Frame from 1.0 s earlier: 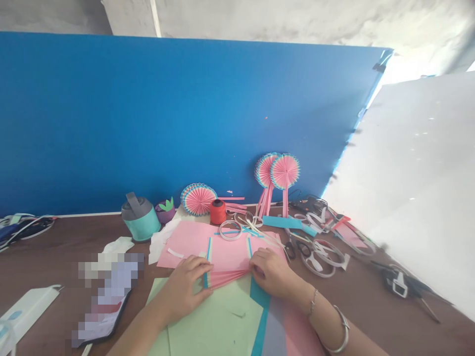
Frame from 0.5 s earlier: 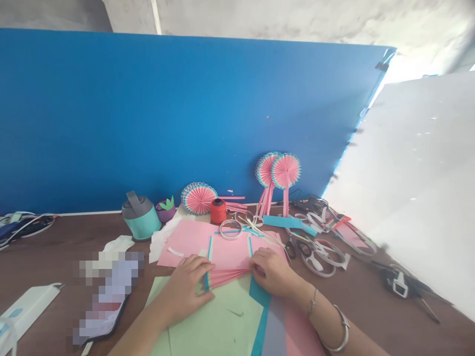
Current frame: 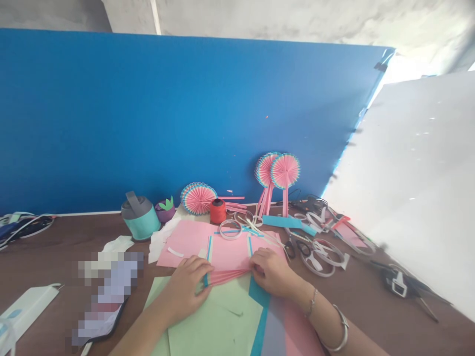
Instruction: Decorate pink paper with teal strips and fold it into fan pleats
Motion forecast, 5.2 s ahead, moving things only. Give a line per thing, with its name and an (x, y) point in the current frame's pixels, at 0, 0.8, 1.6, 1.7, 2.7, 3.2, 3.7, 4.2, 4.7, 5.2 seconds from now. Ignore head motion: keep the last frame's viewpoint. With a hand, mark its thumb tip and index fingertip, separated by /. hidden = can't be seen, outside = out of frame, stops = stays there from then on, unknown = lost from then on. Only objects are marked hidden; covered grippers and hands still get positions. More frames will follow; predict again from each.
pleated pink paper with teal strips: (229, 259) (226, 262) (224, 261) (224, 261) (224, 260) (226, 247) (204, 246) (226, 261) stops
left hand: (207, 285)/(216, 275) (205, 278)/(209, 283) (204, 275)/(209, 279) (204, 274)/(209, 278) (200, 280)/(216, 282) (202, 268)/(206, 273) (203, 268)/(210, 265) (211, 278)/(224, 268) (215, 278)/(220, 283) (210, 278)/(216, 287)
right hand: (257, 270)/(254, 274) (255, 270)/(249, 275) (254, 267)/(249, 271) (254, 267)/(249, 271) (253, 276)/(246, 281) (252, 264)/(244, 265) (241, 280)/(228, 270) (244, 271)/(240, 275) (248, 274)/(246, 279) (249, 274)/(248, 280)

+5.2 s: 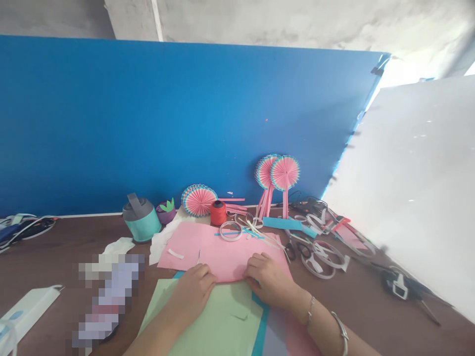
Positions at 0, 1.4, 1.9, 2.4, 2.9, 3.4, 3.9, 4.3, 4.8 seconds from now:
pleated pink paper with teal strips: (225, 266) (223, 265) (222, 265) (222, 265) (223, 266) (223, 260) (216, 251) (196, 238) (221, 260)
left hand: (210, 280)/(216, 288) (202, 276)/(203, 282) (201, 276)/(203, 282) (200, 277)/(204, 281) (204, 280)/(227, 276) (187, 269)/(203, 258) (220, 268)/(219, 279) (191, 258)/(194, 256) (210, 274)/(226, 266)
right hand: (250, 275)/(248, 282) (253, 268)/(248, 272) (250, 267)/(247, 269) (250, 267)/(247, 270) (246, 278)/(232, 278) (251, 275)/(239, 274) (243, 282)/(229, 278) (250, 276)/(242, 265) (244, 268)/(240, 274)

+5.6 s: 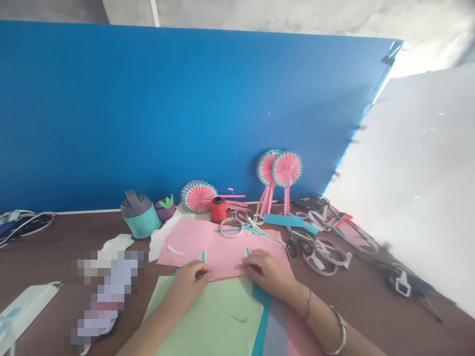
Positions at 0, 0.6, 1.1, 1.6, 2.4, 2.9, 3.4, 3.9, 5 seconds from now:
pleated pink paper with teal strips: (226, 265) (226, 263) (226, 263) (226, 263) (216, 253) (223, 260) (228, 267) (227, 269) (224, 265)
left hand: (208, 273)/(210, 279) (208, 269)/(209, 274) (207, 271)/(209, 276) (204, 276)/(225, 274) (223, 269)/(224, 272) (207, 267)/(216, 255) (211, 276)/(215, 285) (208, 274)/(214, 278) (200, 271)/(201, 276)
right hand: (249, 267)/(243, 273) (246, 263)/(247, 268) (248, 266)/(249, 269) (250, 276)/(236, 277) (242, 274)/(233, 272) (239, 283)/(225, 273) (243, 272)/(246, 279) (249, 267)/(241, 271) (247, 262)/(250, 266)

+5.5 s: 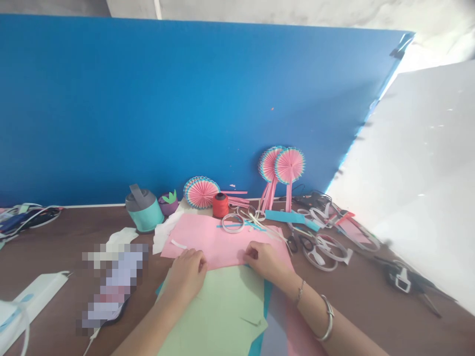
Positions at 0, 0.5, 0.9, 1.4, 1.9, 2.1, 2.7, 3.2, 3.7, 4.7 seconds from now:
pleated pink paper with teal strips: (226, 259) (229, 260) (230, 260) (228, 272) (226, 267) (226, 267) (226, 265) (228, 265) (222, 250) (190, 238)
left hand: (201, 264)/(204, 268) (214, 272)/(229, 264) (214, 271)/(227, 263) (214, 283)/(221, 271) (207, 269)/(209, 276) (206, 267)/(208, 274) (204, 265)/(208, 272) (208, 270)/(223, 271) (187, 255)/(199, 245) (194, 250)/(200, 250)
right hand: (247, 257)/(248, 260) (249, 257)/(244, 256) (246, 263)/(237, 260) (247, 272)/(245, 271) (250, 267)/(245, 270) (250, 264)/(246, 270) (252, 265)/(247, 268) (248, 274)/(240, 276) (254, 267)/(240, 263) (251, 260)/(244, 250)

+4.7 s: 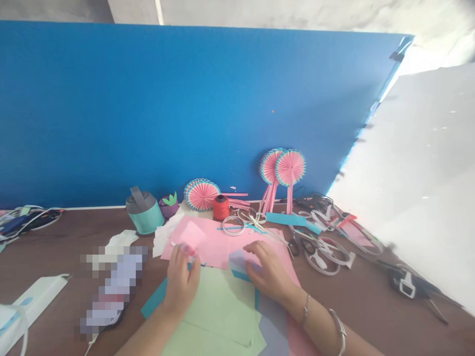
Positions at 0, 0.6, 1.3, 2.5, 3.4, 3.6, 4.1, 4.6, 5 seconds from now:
pleated pink paper with teal strips: (190, 240) (230, 264) stops
left hand: (195, 253)/(200, 253) (220, 270)/(226, 262) (213, 262)/(218, 264) (208, 267)/(210, 270) stops
right hand: (252, 264)/(245, 253) (246, 266)/(243, 271) (246, 270)/(242, 260) (253, 264)/(249, 268) stops

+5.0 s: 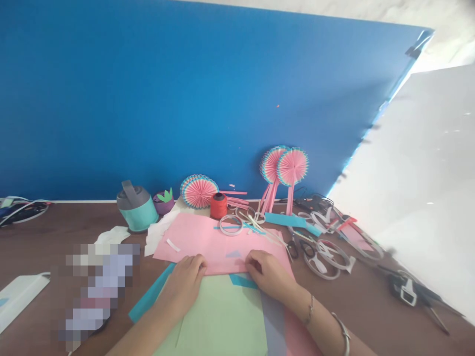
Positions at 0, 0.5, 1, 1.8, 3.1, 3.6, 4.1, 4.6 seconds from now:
pleated pink paper with teal strips: (226, 268) (225, 268) (225, 267) (218, 256) (228, 274) (224, 272) stops
left hand: (202, 267)/(204, 274) (202, 267)/(205, 275) (199, 267)/(207, 264) (186, 260)/(199, 244) (210, 280)/(223, 272) (202, 270)/(208, 276) (199, 269)/(200, 276) (199, 269)/(201, 275)
right hand: (252, 266)/(249, 271) (252, 266)/(249, 271) (252, 267)/(237, 260) (250, 266)/(239, 265) (245, 273)/(242, 281) (246, 265)/(240, 268) (247, 263)/(247, 268) (246, 263)/(249, 269)

